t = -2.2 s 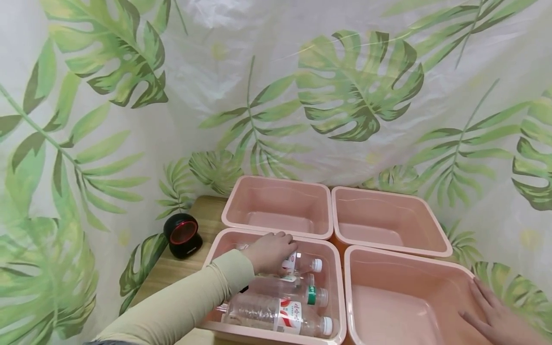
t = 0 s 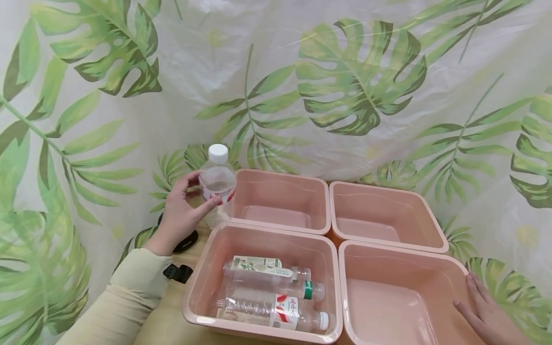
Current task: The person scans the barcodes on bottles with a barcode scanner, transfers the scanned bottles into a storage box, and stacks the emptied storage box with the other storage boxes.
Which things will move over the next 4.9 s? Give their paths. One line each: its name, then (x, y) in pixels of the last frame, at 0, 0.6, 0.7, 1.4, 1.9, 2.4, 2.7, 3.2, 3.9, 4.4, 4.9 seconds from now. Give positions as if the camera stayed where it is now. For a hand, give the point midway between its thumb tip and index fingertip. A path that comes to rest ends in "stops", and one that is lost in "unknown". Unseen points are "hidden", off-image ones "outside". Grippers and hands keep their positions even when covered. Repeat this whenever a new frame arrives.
clear water bottle with red and white label: (218, 190) (177, 216) (178, 221) (178, 229) (179, 225) (184, 207) (197, 184) (234, 192) (250, 197) (271, 208) (279, 217)
left hand: (204, 186) (168, 216) (168, 221) (168, 229) (170, 224) (172, 200) (180, 180) (210, 186) (229, 191) (241, 202) (285, 287)

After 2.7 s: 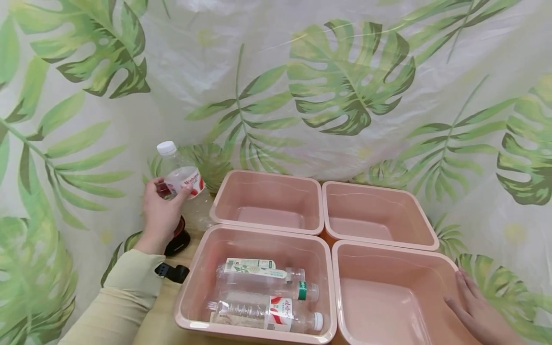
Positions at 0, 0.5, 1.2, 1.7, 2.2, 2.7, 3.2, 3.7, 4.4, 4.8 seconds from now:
clear water bottle with red and white label: (187, 186) (225, 194) (242, 199) (263, 210) (270, 218) stops
clear water bottle with red and white label: (269, 312) (269, 312) (269, 312) (269, 312) (269, 312) (270, 314) (275, 292) (279, 256) (257, 221) (249, 217)
left hand: (170, 183) (201, 188) (221, 193) (234, 204) (279, 289) (269, 315) (273, 292) (275, 244) (246, 202) (240, 198)

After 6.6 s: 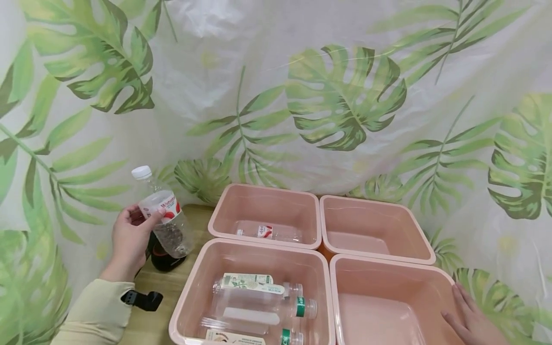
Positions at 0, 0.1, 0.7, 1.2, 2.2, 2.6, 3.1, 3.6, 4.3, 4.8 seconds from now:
clear water bottle with red and white label: (165, 215) (162, 218) (165, 247) (170, 252) (181, 200) (214, 205) (256, 217) (284, 225) stops
clear square tea bottle with green neck band: (260, 303) (260, 303) (260, 303) (260, 303) (260, 303) (260, 303) (260, 303) (260, 303) (263, 303) (269, 288)
left hand: (147, 207) (147, 211) (153, 243) (158, 251) (159, 203) (193, 203) (227, 212) (243, 224) (272, 299) (268, 285)

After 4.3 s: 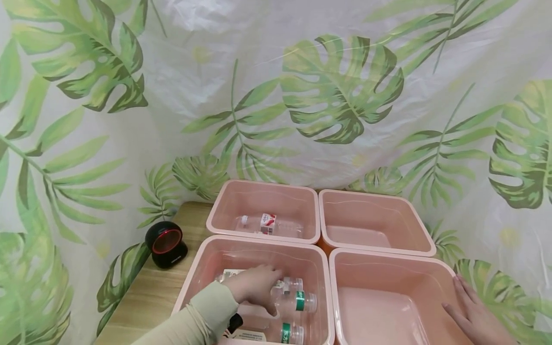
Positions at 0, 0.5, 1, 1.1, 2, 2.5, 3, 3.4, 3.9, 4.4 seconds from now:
clear square tea bottle with green neck band: (262, 299) (268, 284) (271, 250) (270, 247) (259, 242) (228, 218) (168, 200) (161, 219) (159, 234) (160, 237)
left hand: (271, 295) (267, 280) (261, 231) (258, 227) (243, 221) (205, 208) (151, 204) (144, 214) (145, 231) (144, 232)

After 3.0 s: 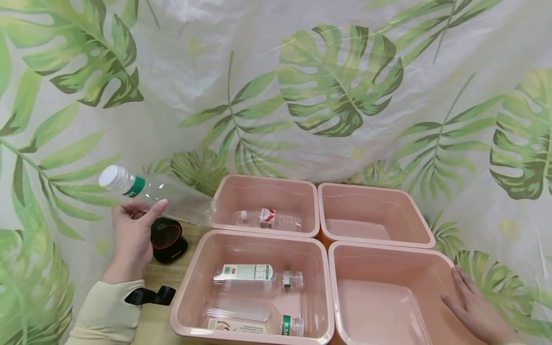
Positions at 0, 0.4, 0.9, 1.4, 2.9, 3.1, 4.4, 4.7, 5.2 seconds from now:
clear square tea bottle with green neck band: (166, 196) (158, 215) (157, 230) (158, 234) (238, 179) (263, 187) (337, 214) (350, 216) (362, 227)
left hand: (148, 200) (142, 211) (143, 227) (142, 229) (217, 177) (239, 181) (307, 206) (319, 208) (332, 216)

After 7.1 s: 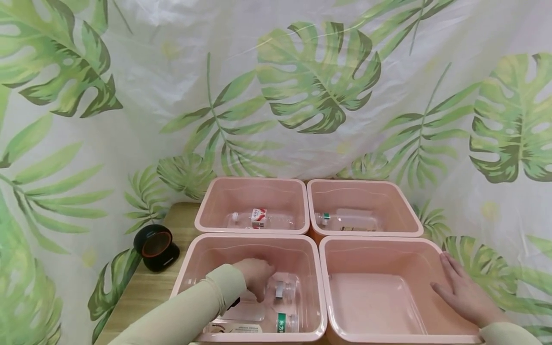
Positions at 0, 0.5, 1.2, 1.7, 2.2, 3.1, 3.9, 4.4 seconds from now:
clear square tea bottle with pale printed label: (253, 286) (272, 261) (267, 263) (289, 296) (296, 305) (263, 280) (255, 279) (252, 276)
left hand: (255, 285) (270, 247) (260, 244) (280, 291) (287, 307) (269, 278) (261, 271) (255, 268)

